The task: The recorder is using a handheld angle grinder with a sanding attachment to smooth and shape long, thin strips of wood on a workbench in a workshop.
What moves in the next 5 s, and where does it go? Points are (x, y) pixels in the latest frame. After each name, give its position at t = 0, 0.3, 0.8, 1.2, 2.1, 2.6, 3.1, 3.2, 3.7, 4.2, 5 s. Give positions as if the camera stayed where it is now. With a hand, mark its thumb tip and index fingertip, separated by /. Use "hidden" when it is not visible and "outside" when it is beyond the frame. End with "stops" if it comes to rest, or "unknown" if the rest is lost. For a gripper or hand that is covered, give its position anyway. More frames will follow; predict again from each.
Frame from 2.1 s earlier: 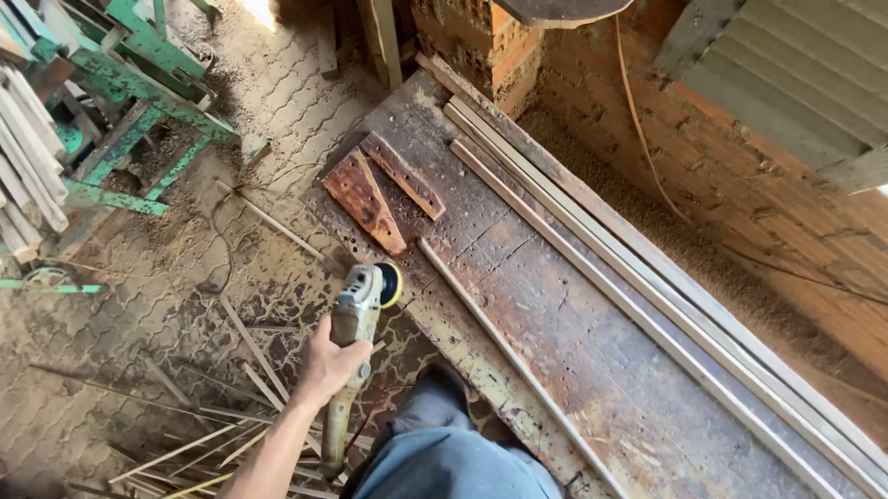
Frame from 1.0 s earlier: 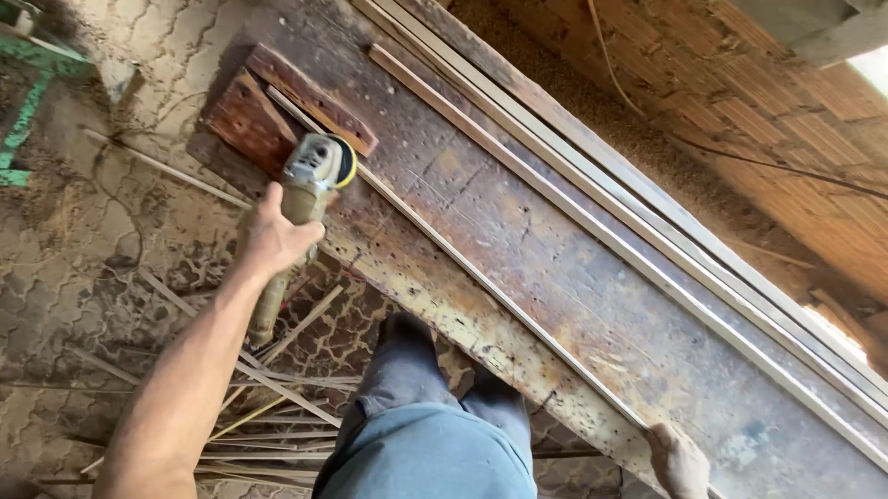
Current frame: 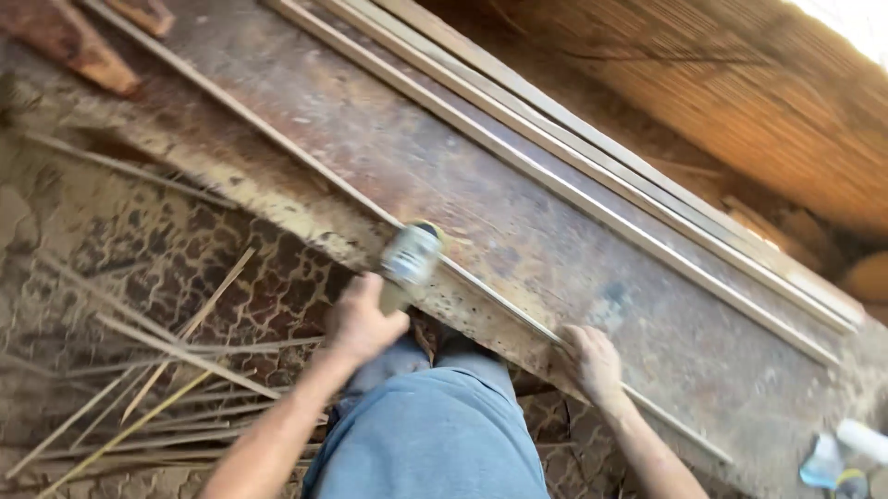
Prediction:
angle grinder with yellow sanding pad: (393, 295) (313, 253) (383, 298) (559, 416) (563, 422) (701, 488) (630, 476) (595, 484) (615, 477) (700, 477) (523, 381)
long thin wood strip: (402, 229) (418, 234) (428, 240) (433, 244) (484, 281) (513, 304) (478, 291) (465, 285) (503, 275) (487, 266) (472, 265)
left hand: (399, 312)/(380, 289) (334, 266)/(311, 246) (401, 316)/(377, 289) (555, 441)/(547, 403) (578, 437)/(552, 416) outside/(693, 476) outside/(617, 472) outside/(586, 480) (629, 497)/(604, 470) outside/(695, 467) (538, 390)/(517, 375)
right hand: (561, 349)/(567, 335) (642, 404)/(650, 401) (624, 392)/(636, 393) (621, 397)/(634, 398) (705, 439)/(712, 433) (714, 441)/(710, 427) (699, 444)/(709, 437) (703, 447)/(709, 442) (705, 425)/(708, 424) (711, 427)/(706, 419) (707, 432)/(721, 435)

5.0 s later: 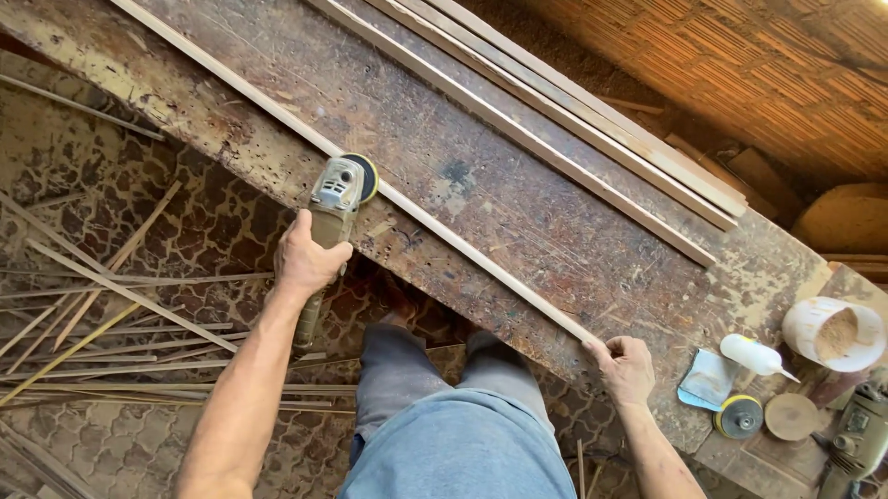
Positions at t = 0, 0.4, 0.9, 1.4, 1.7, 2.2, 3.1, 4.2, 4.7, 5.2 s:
angle grinder with yellow sanding pad: (327, 233) (436, 307) (323, 232) (137, 89) (219, 146) (212, 141) (20, 24) (158, 156) (129, 141) (101, 127)
long thin wood strip: (322, 143) (327, 139) (298, 128) (289, 119) (268, 112) (305, 132) (374, 161) (270, 118) (369, 264) hidden
left hand: (347, 246)/(322, 226) (434, 329)/(423, 301) (329, 249)/(313, 221) (149, 104)/(140, 83) (220, 166)/(212, 143) (215, 159)/(208, 135) (32, 30)/(20, 20) (144, 179)/(153, 138) unknown
right hand: (589, 345)/(609, 351) (568, 321)/(585, 322) (465, 251)/(473, 246) (418, 220)/(427, 214) (399, 204)/(409, 199) (377, 179)/(387, 173) (399, 182)/(412, 174) (315, 143)/(313, 128) (402, 304)/(405, 294) (411, 114)/(418, 92)

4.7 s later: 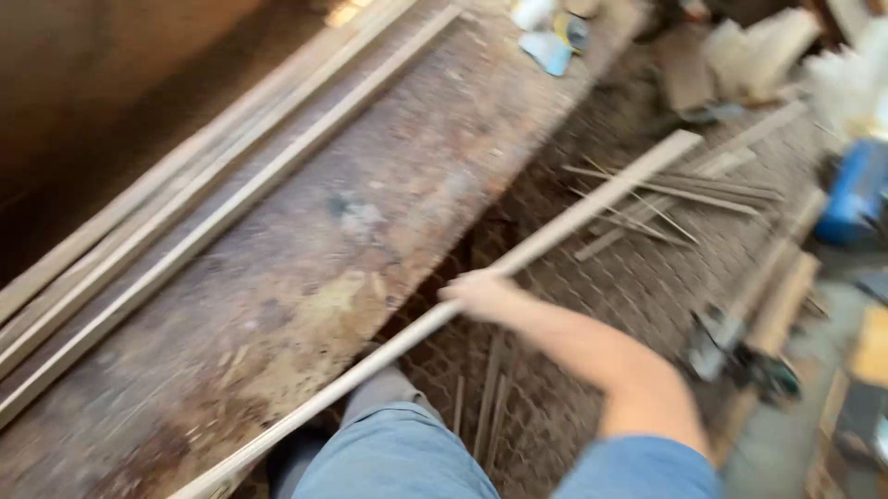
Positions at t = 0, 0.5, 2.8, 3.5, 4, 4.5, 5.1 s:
angle grinder with yellow sanding pad: outside outside outside (138, 451) outside outside (127, 498)
long thin wood strip: (229, 211) (229, 211) (279, 308) (173, 368) (237, 332) (197, 360) (53, 460)
right hand: (465, 307)/(457, 303) (307, 250)/(290, 236) (345, 263)/(343, 252) (260, 293)/(264, 285) (319, 245)/(319, 243) (303, 266)/(305, 261) (248, 320)/(251, 316)

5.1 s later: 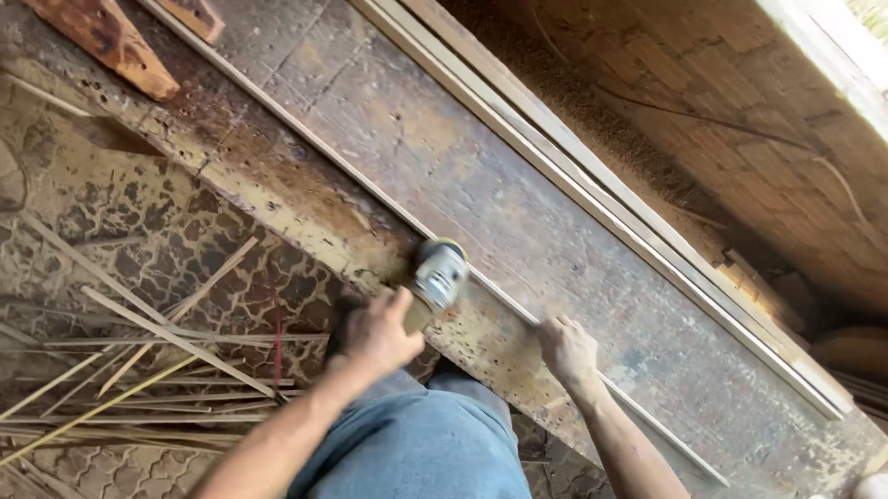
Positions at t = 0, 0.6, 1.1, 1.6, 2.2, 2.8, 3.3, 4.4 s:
angle grinder with yellow sanding pad: (416, 309) (407, 332) (449, 350) (588, 451) (662, 498) outside outside outside
long thin wood strip: (423, 231) (481, 279) (504, 299) (523, 314) (525, 323) (500, 331) hidden (503, 330)
left hand: (417, 331)/(406, 298) (419, 354)/(399, 330) (465, 373)/(442, 347) (591, 469)/(578, 439) outside/(655, 484) outside/(476, 492) outside/(476, 496) outside/(647, 497)
right hand: (539, 332)/(541, 331) (663, 454)/(671, 451) (704, 458)/(696, 457) (683, 445)/(679, 444) (690, 459)/(683, 445) (659, 458)/(669, 454) unknown

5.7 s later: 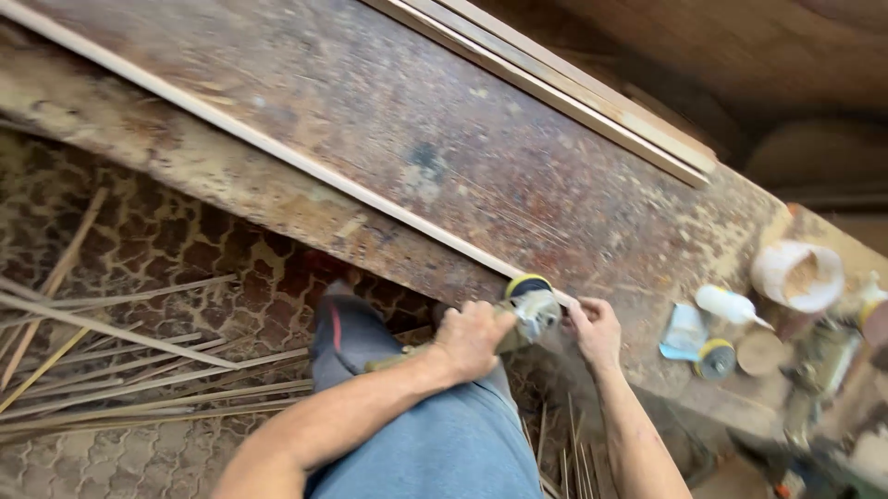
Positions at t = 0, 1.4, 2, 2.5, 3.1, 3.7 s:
angle grinder with yellow sanding pad: (499, 330) (259, 212) (13, 51) outside (21, 66) outside
long thin wood strip: (277, 152) (230, 116) (201, 87) (190, 89) (248, 120) (266, 134)
left hand: (489, 352)/(504, 320) (256, 235)/(250, 193) (18, 70)/(2, 46) outside (15, 86)/(8, 60) outside
right hand: (573, 307)/(580, 301) (395, 207)/(405, 199) (287, 141)/(294, 133) (238, 120)/(252, 111) (279, 141)/(288, 131) (279, 149)/(292, 140)

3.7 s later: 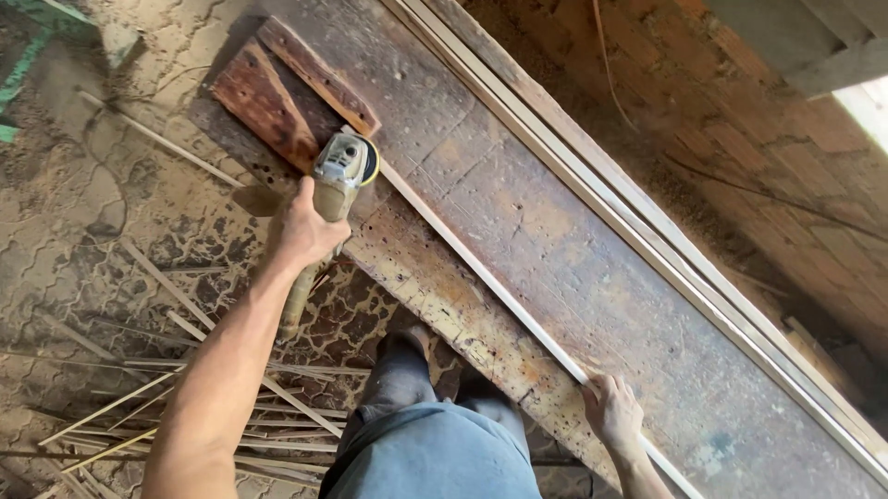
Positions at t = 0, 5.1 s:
angle grinder with yellow sanding pad: (329, 208) (233, 134)
long thin wood strip: (631, 238) (533, 305)
left hand: (337, 228)/(319, 193) (242, 158)/(225, 121)
right hand: (585, 389)/(595, 381) (629, 410)/(642, 409)

